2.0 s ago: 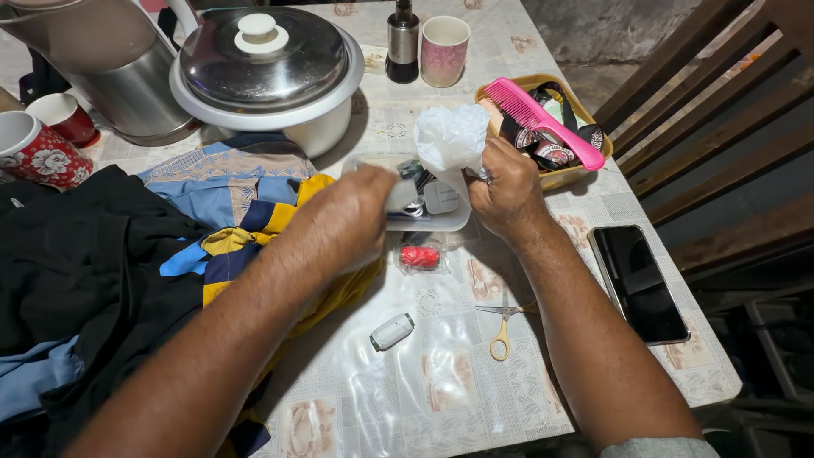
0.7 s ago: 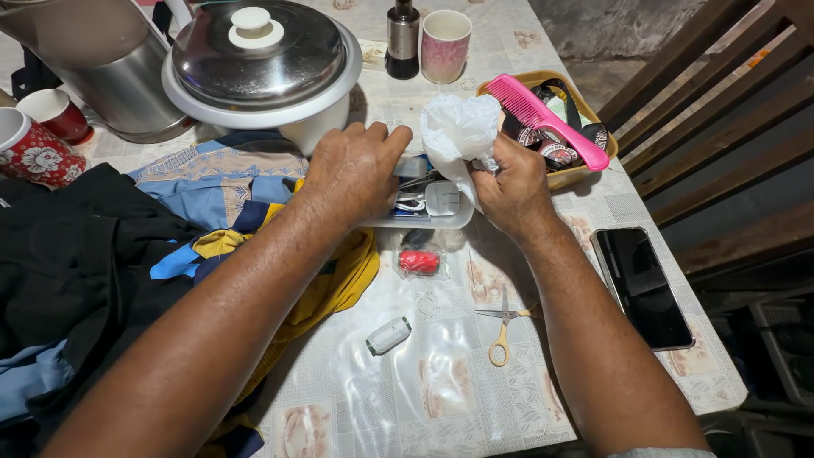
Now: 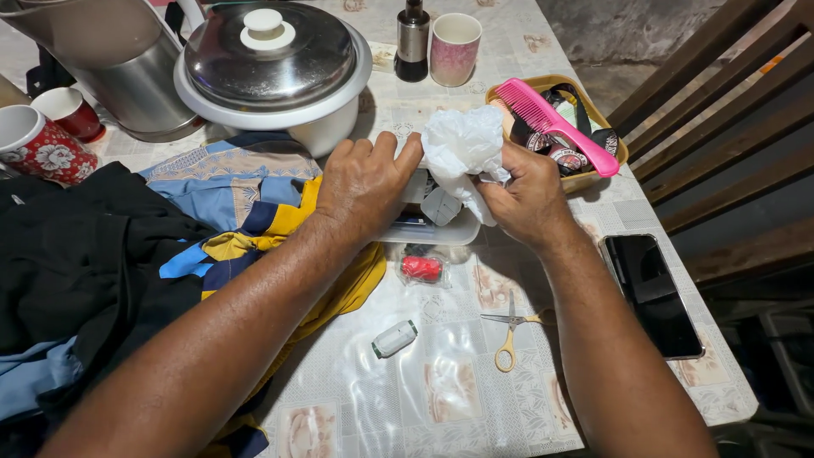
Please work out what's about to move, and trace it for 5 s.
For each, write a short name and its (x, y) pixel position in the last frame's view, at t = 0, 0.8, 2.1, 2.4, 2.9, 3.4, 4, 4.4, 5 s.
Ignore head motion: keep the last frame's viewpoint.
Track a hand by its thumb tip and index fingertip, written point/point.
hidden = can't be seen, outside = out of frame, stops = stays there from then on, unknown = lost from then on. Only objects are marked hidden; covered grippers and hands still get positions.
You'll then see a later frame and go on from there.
crumpled white plastic bag: (463, 148) (467, 144) (497, 118) (394, 185) (507, 118) (442, 145) (433, 133) (438, 130) (488, 99)
clear plastic container: (425, 211) (418, 207) (419, 202) (409, 220) (420, 195) (416, 211) (425, 200) (425, 198) (421, 205)
small flat grey box: (415, 186) (386, 194) (386, 194) hidden hidden hidden hidden hidden hidden
left hand: (393, 173)/(411, 137) (388, 199)/(383, 147) (368, 216)/(366, 136) (368, 218)/(358, 128) (367, 213)/(362, 135) (385, 229)/(384, 223) (397, 217)/(407, 195) (396, 206)/(414, 191) (364, 146)/(376, 115)
right hand: (470, 175)/(463, 150) (478, 177)/(466, 150) (505, 156)/(497, 119) (427, 206)/(430, 164) (456, 171)/(456, 135) (461, 181)/(465, 132) (459, 180)/(467, 122) (455, 176)/(469, 122) (486, 145)/(496, 118)

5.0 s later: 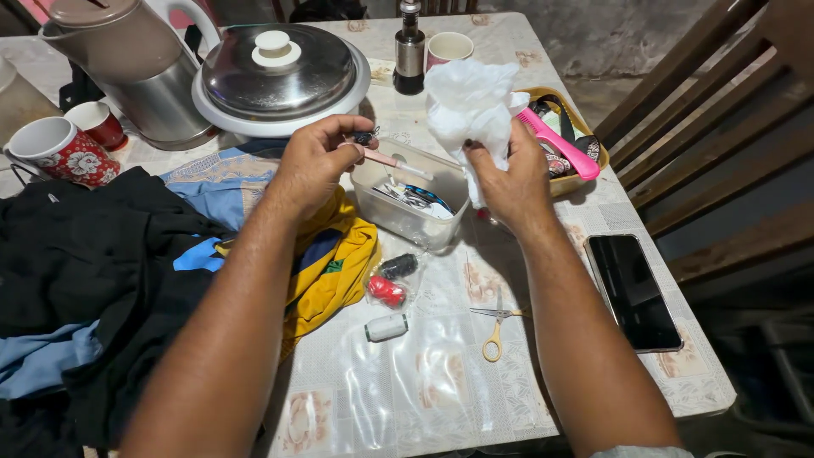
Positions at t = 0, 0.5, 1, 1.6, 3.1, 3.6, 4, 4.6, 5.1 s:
crumpled white plastic bag: (471, 109) (406, 149) (412, 174) (410, 159) (420, 122) stops
clear plastic container: (411, 200) (411, 200) (411, 200) (423, 197) (425, 152) stops
slim pink-handled seam ripper: (384, 159) (382, 183) (406, 170) (499, 169) (478, 176) (480, 174) (464, 183) (450, 216) (453, 225)
small clear tool cap: hidden hidden hidden hidden (454, 176) (394, 197) (413, 187) (421, 196) (427, 204)
left hand: (360, 153)/(371, 126) (358, 166)/(381, 150) (387, 164)/(396, 142) (455, 202)/(415, 210) (450, 177)/(451, 178) (382, 186)/(384, 188) (419, 191)/(422, 186) (430, 185)/(437, 186) (430, 186)/(437, 190)
right hand: (471, 151)/(480, 127) (420, 181)/(430, 148) (428, 146)/(418, 121) (501, 155)/(483, 159) (499, 169)/(493, 164) (501, 175)/(496, 169) (483, 183)/(477, 179) (451, 207)/(439, 202) (444, 214)/(441, 207)

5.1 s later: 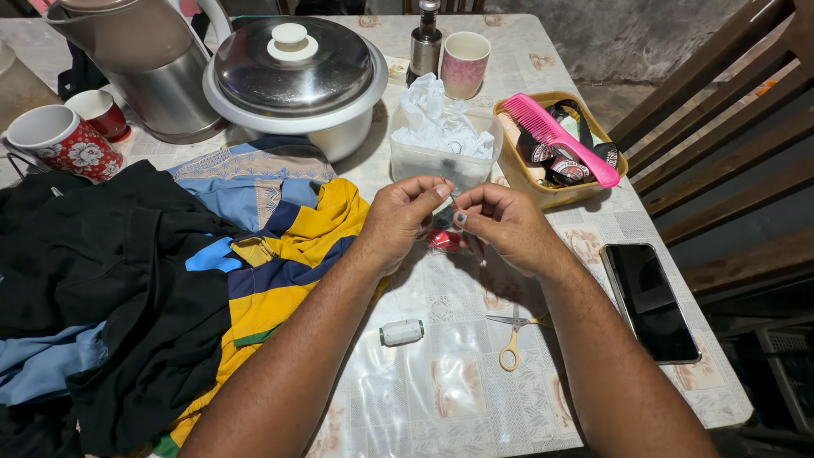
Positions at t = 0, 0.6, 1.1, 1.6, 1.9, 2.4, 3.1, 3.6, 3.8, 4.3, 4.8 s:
slim pink-handled seam ripper: (467, 229) (464, 222) (465, 219) (469, 200) (476, 204) (502, 205) (506, 211) (513, 219) (506, 221) (478, 246) (501, 238)
white thread spool: (402, 333) (402, 333) (402, 333) (402, 333) (402, 333) (402, 333) (402, 333) (402, 333) (402, 333) (401, 330) (402, 238)
clear packet with red and black thread spools: (444, 232) (444, 232) (444, 232) (444, 232) (444, 232) (448, 229) (454, 264) (436, 244) stops
left hand: (445, 188)/(452, 192) (445, 191)/(454, 191) (442, 196)/(448, 191) (434, 195)/(440, 200) (425, 203)/(432, 206) (440, 228)/(422, 220) (447, 260)/(439, 254) (412, 194)/(414, 194) (414, 237)/(418, 242) (418, 348)/(401, 319) (414, 231)/(424, 230)
right hand: (459, 217)/(454, 210) (455, 224)/(463, 213) (455, 221)/(463, 213) (471, 203)/(464, 206) (481, 199)/(469, 202) (501, 204)/(492, 203) (509, 209)/(501, 209) (511, 207)/(499, 195) (506, 220)/(495, 205) (485, 258)/(473, 248) (499, 241)/(487, 235)

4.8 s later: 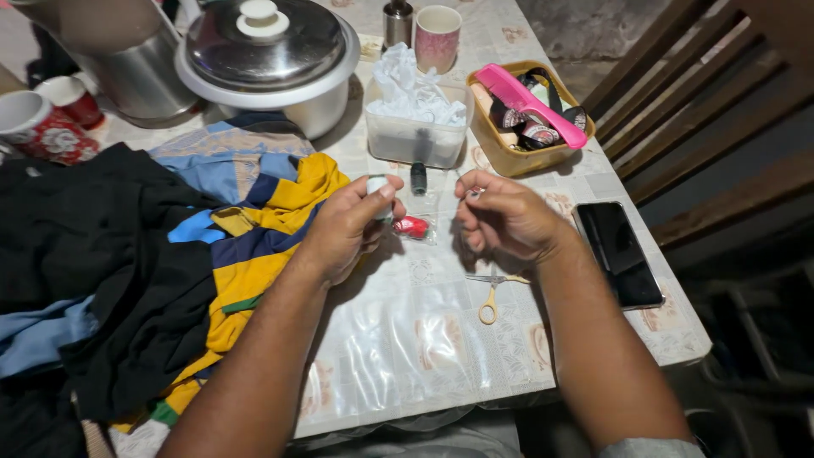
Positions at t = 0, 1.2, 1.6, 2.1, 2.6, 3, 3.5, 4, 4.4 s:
slim pink-handled seam ripper: (473, 196) (494, 248) (488, 255) (487, 252) (492, 254) (490, 254) (491, 254) (488, 255) (473, 255)
white thread spool: (380, 197) (410, 259) (411, 260) (411, 262) (412, 262) (412, 261) (412, 261) (411, 260) (410, 254)
left hand: (390, 189)/(401, 190) (420, 278)/(407, 249) (420, 279)/(407, 251) (420, 280)/(406, 254) (419, 279)/(404, 255) (420, 280)/(405, 254) (420, 279)/(405, 253) (421, 279)/(405, 252) (423, 264)/(416, 237)
right hand: (471, 198)/(460, 194) (505, 247)/(497, 245) (494, 256)/(491, 253) (494, 255)/(492, 253) (500, 254)/(497, 250) (498, 254)/(497, 252) (498, 253)/(496, 251) (494, 256)/(493, 257) (479, 255)/(472, 256)

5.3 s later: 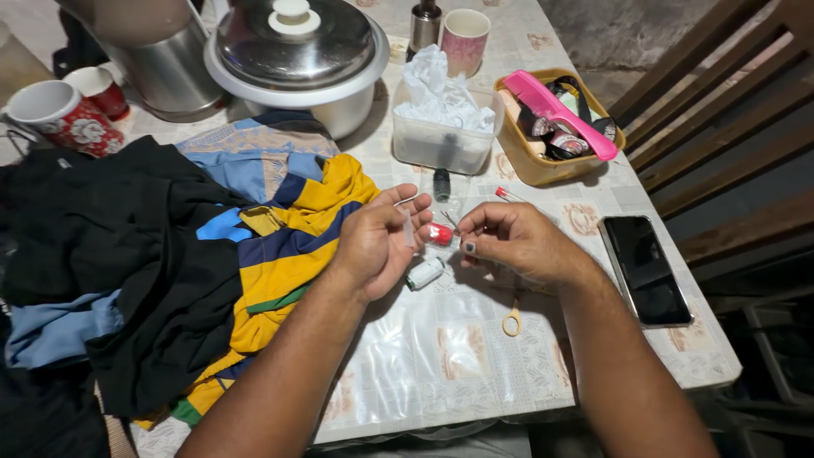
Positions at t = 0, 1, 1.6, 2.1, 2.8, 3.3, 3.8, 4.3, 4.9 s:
slim pink-handled seam ripper: (462, 237) (450, 262) (453, 253) (454, 240) (451, 240) (443, 221) (476, 110) hidden hidden
small clear tool cap: (410, 233) (416, 220) (428, 228) (430, 206) (429, 207) (419, 197) hidden hidden hidden
left hand: (403, 215)/(412, 189) (408, 209)/(398, 187) (427, 214)/(416, 191) (440, 216)/(430, 200) (439, 213)/(433, 211) (430, 205)/(428, 205) (404, 192)/(403, 183) (418, 200)/(417, 192) (427, 226)/(427, 221)
right hand: (469, 245)/(459, 238) (453, 264)/(444, 257) (451, 251)/(448, 238) (456, 240)/(457, 224) (449, 232)/(458, 222) (452, 233)/(461, 221) (492, 116)/(492, 111) (469, 136)/(459, 131) (502, 226)/(498, 216)

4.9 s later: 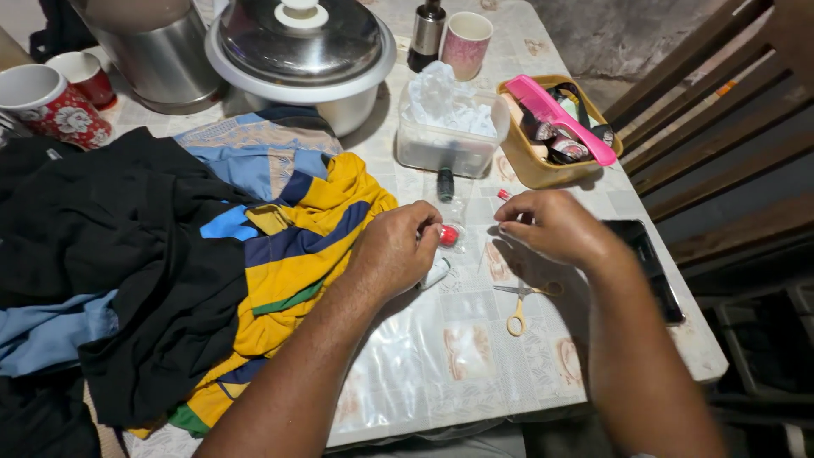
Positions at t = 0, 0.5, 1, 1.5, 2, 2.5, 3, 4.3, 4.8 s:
thin sewing needle: (482, 256) (482, 256) hidden hidden hidden hidden hidden (507, 243) (477, 220)
left hand: (434, 229)/(434, 224) (447, 267)/(432, 253) (447, 265)/(436, 247) (443, 252)/(432, 245) (442, 251)/(433, 244) (437, 250)/(430, 243) (452, 253)/(449, 246) (492, 252)/(478, 250) (459, 192)/(464, 200)
right hand: (505, 230)/(501, 220) (492, 261)/(483, 252) (499, 279)/(488, 262) (502, 274)/(499, 262) (490, 264)/(497, 253) (491, 259)/(478, 240) (512, 251)/(512, 249) (513, 235)/(502, 232) (490, 216)/(482, 210)

